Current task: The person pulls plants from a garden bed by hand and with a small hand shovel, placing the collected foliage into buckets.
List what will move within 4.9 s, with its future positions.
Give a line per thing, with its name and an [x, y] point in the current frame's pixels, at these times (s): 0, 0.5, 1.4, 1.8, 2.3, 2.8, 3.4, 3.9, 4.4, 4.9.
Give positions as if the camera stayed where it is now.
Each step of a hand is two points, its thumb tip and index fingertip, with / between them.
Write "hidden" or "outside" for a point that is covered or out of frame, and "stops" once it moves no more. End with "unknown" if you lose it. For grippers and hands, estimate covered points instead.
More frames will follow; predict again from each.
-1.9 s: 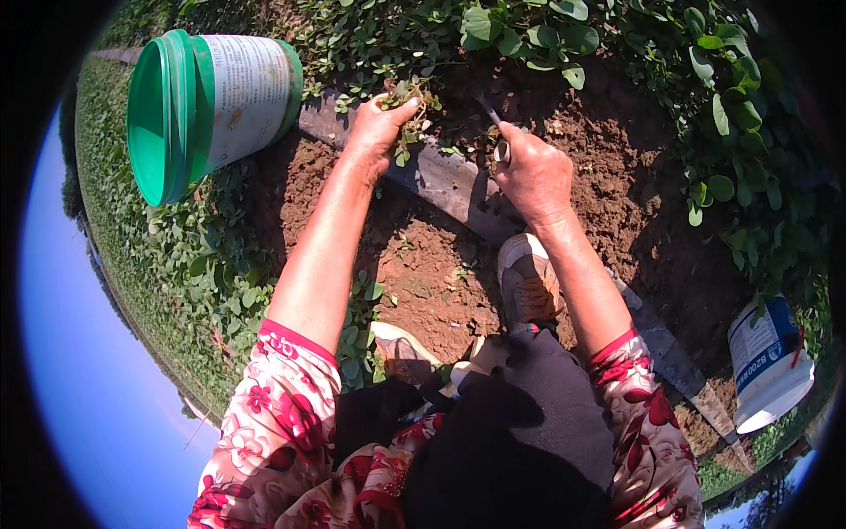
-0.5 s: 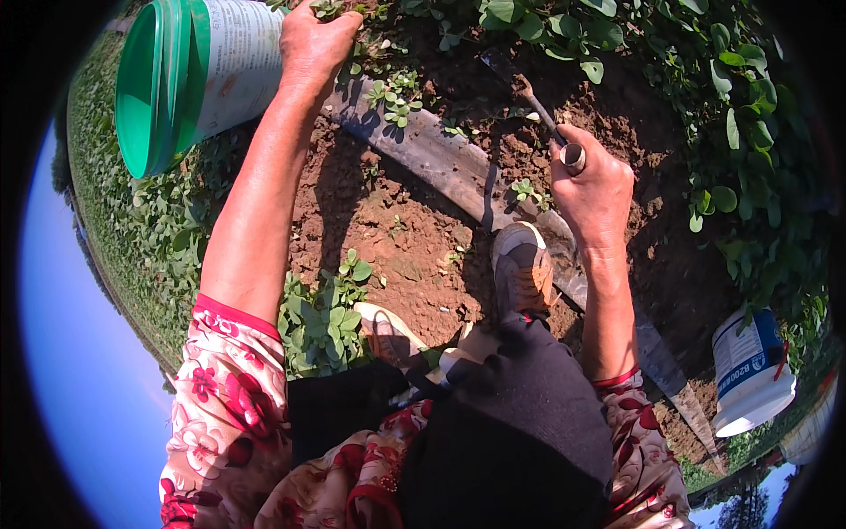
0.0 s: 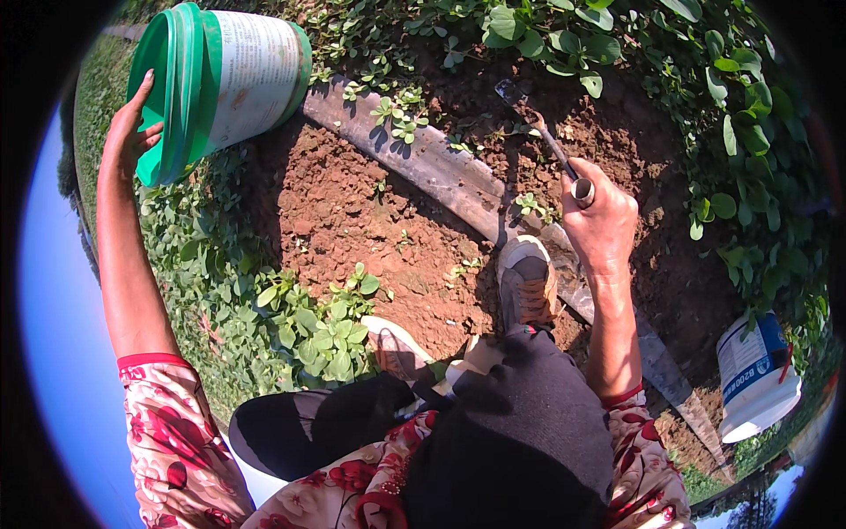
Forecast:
small metal hand shovel: [543, 131] [529, 108] [573, 163] [600, 113] [568, 112] [587, 122] [580, 140] [563, 134] [536, 168] [505, 146]
bunch of pulled weeds: hidden hidden [462, 108] hidden hidden hidden [501, 55] [490, 50] [429, 92] [443, 118]
left hand: [147, 78]/[148, 102] [480, 66]/[491, 49] [466, 110]/[457, 113] [503, 68]/[500, 63] [493, 66]/[488, 65] [529, 69]/[528, 53] [509, 72]/[514, 64] [491, 77]/[502, 56] [434, 74]/[434, 81] [465, 125]/[460, 114]
right hand: [570, 188]/[574, 162] [546, 156]/[548, 130] [590, 223]/[601, 205] [610, 165]/[621, 151] [583, 149]/[589, 139] [596, 183]/[603, 157] [592, 199]/[598, 180] [580, 188]/[583, 165] [564, 232]/[565, 205] [522, 195]/[529, 184]

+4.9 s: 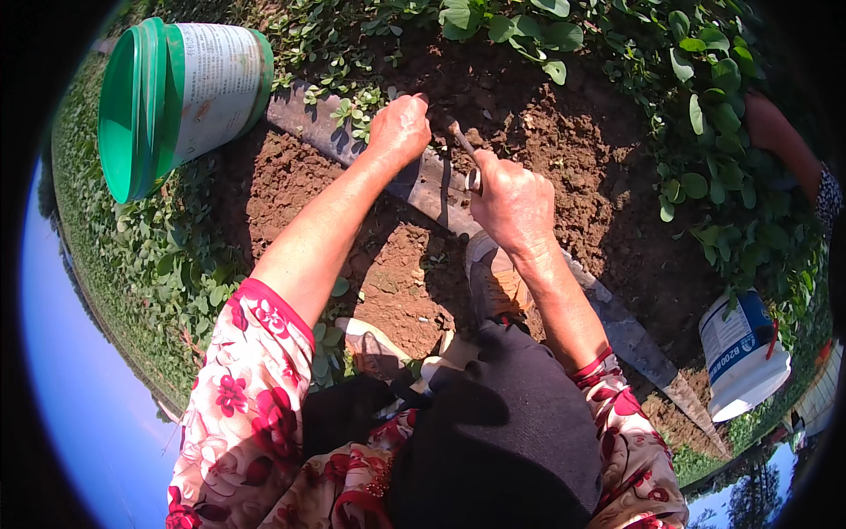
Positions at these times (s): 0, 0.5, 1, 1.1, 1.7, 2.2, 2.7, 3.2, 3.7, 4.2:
small metal hand shovel: [461, 139] [477, 182] [477, 151] [462, 145] [424, 118] [440, 132] [410, 111] [437, 126] [424, 106] [375, 106]
bunch of pulled weeds: [399, 115] [413, 138] [399, 119] [356, 109] [372, 102] [345, 98] [368, 90] [375, 90] [366, 109] [321, 88]
left hand: [423, 121]/[418, 110] [420, 142]/[400, 131] [403, 121]/[394, 115] [371, 113]/[362, 107] [380, 111]/[364, 114] [346, 96]/[344, 100] [388, 97]/[354, 89] [377, 93]/[367, 96] [368, 118]/[357, 111] [331, 94]/[308, 91]
right hand: [482, 186]/[488, 175] [505, 238]/[500, 213] [507, 217]/[504, 186] [497, 206]/[493, 176] [464, 148]/[449, 126] [476, 176]/[471, 152] [430, 149]/[434, 146] [473, 172]/[461, 146] [465, 156]/[452, 124] [413, 147]/[396, 120]

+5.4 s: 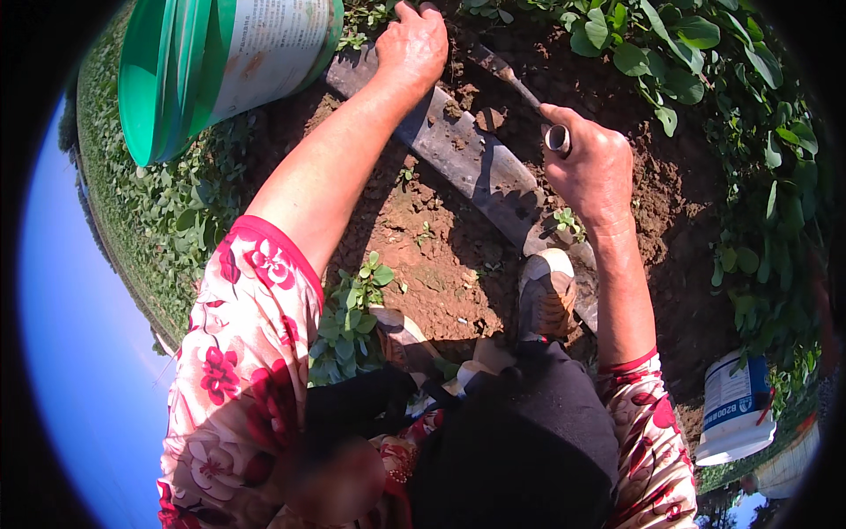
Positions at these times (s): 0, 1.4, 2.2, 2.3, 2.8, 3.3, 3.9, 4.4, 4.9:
small metal hand shovel: [516, 83] [562, 74] [627, 108] [625, 102] [613, 102] [613, 77] [597, 43] [534, 46] [520, 34]
left hand: [426, 25]/[417, 16] [493, 35]/[482, 34] [533, 52]/[526, 52] [543, 51]/[537, 50] [544, 40]/[542, 36] [532, 7]/[530, 4] [551, 5]/outside [457, 8]/outside outside
right hand: [552, 138]/[543, 110] [578, 106]/[577, 92] [640, 161]/[644, 135] [634, 147]/[637, 123] [623, 167]/[632, 133] [615, 96]/[621, 80] [602, 77]/[606, 55] [553, 83]/[553, 62] [541, 71]/[545, 67]

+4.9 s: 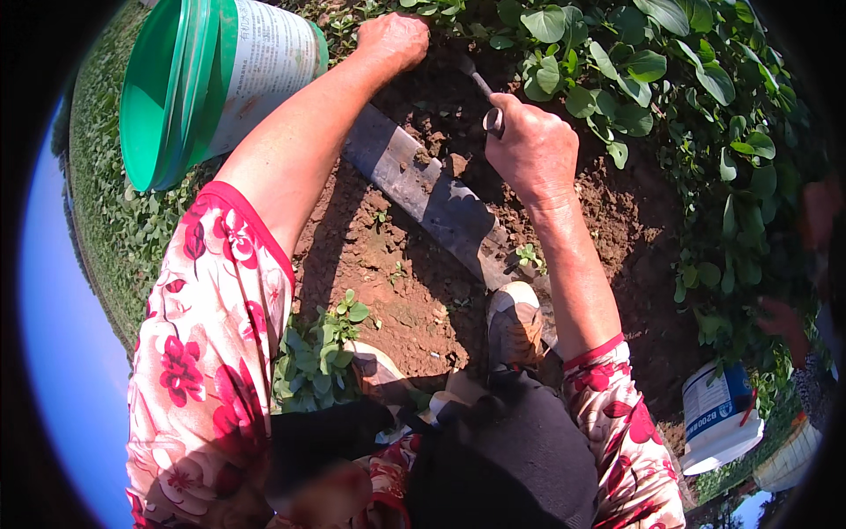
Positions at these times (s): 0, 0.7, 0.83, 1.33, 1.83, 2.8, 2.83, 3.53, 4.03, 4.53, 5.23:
small metal hand shovel: [480, 83] [471, 54] [500, 69] [471, 90] [485, 99] [432, 90] [436, 95] [384, 92] [398, 98] [436, 123] [379, 74]
bunch of pulled weeds: [425, 18] [418, 10] [427, 18] [392, 34] [445, 90] [386, 47] [378, 50] [355, 73] [355, 47] [335, 61] [347, 55]
left hand: [414, 39]/[413, 40] [420, 33]/[415, 31] [416, 47]/[418, 38] [382, 52]/[385, 42] [409, 98]/[417, 88] [380, 70]/[375, 55] [373, 75]/[369, 60] [338, 88]/[335, 65] [340, 65]/[336, 53] [317, 70]/[320, 60] [333, 67]/[332, 64]
right hand: [498, 118]/[502, 114] [478, 68]/[484, 69] [503, 101]/[505, 89] [487, 121]/[486, 103] [500, 138]/[500, 115] [453, 125]/[446, 104] [454, 131]/[448, 107] [403, 121]/[406, 113] [422, 131]/[414, 109] [469, 173]/[462, 143] [394, 98]/[396, 90]

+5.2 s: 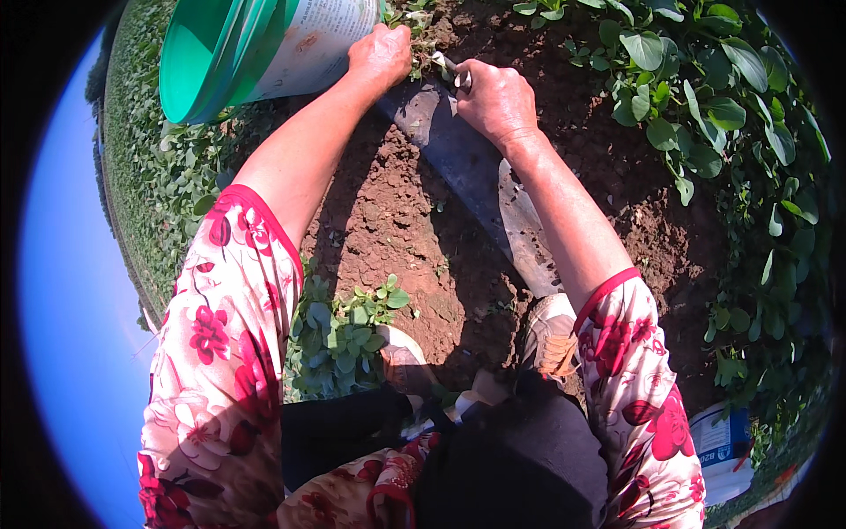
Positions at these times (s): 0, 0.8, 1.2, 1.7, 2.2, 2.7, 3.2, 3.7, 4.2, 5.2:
small metal hand shovel: [448, 65] [510, 130] [507, 118] [510, 132] [508, 135] [442, 55] [502, 146] [462, 189] [355, 252] [392, 280]
bunch of pulled weeds: [412, 40] [209, 46] hidden hidden hidden hidden hidden hidden hidden hidden
small leafy weed: hidden [426, 14] [426, 14] [420, 12] [392, 34] [390, 31] [139, 32] hidden hidden hidden
small weed sprig: hidden hidden hidden hidden hidden hidden hidden hidden [326, 235] [346, 230]
left hand: [396, 50]/[395, 46] [204, 47]/[182, 31] [283, 10]/outside [424, 33]/[411, 19] [400, 36]/[403, 38] [396, 32]/[400, 37] [141, 18]/[146, 16] [189, 198]/[186, 177] [331, 242]/[323, 229] [341, 230]/[335, 218]
right hand: [461, 92]/[464, 84] [526, 170]/[532, 154] [524, 155]/[529, 141] [530, 170]/[535, 157] [529, 170]/[535, 158] [458, 95]/[461, 88] [524, 196]/[527, 168] [505, 237]/[503, 213] [387, 262]/[373, 249] [413, 304]/[407, 286]

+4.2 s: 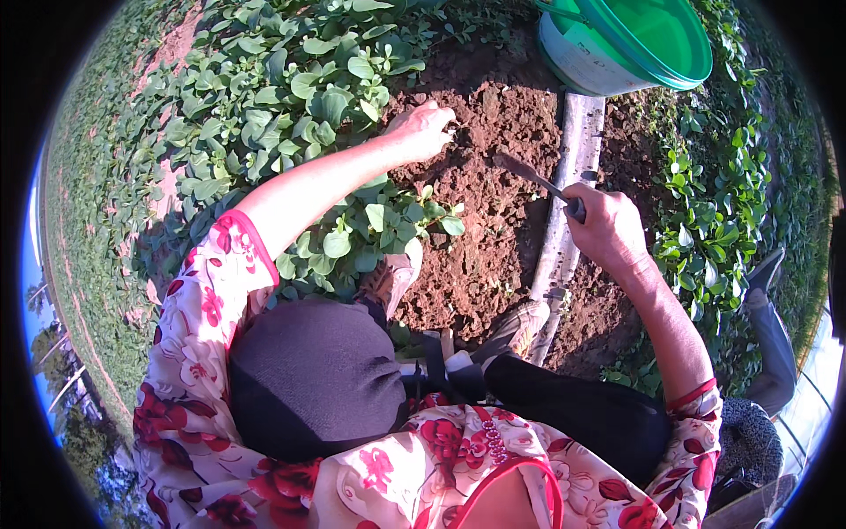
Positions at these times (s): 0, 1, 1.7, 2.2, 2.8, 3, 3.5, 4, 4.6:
small metal hand shovel: [542, 183] [495, 214] [493, 221] [481, 223] [477, 200] [412, 190] [413, 196] [410, 189] [391, 189]
small weed sprig: [449, 127] [455, 139] [463, 91] hidden hidden hidden hidden hidden hidden
left hand: [450, 136]/[448, 121] [450, 135]/[457, 123] [468, 95]/[460, 106] [640, 27]/[623, 1] [369, 144]/[368, 139] [370, 169]/[375, 154] [345, 193]/[343, 186] [370, 169]/[375, 155] [364, 157]/[366, 147]
right hand: [570, 214]/[568, 198] [510, 245]/[511, 229] [504, 251]/[506, 235] [500, 254]/[503, 236] [481, 238]/[489, 223] [432, 223]/[436, 205] [428, 220]/[428, 207] [422, 200]/[420, 193] [405, 209]/[404, 198]

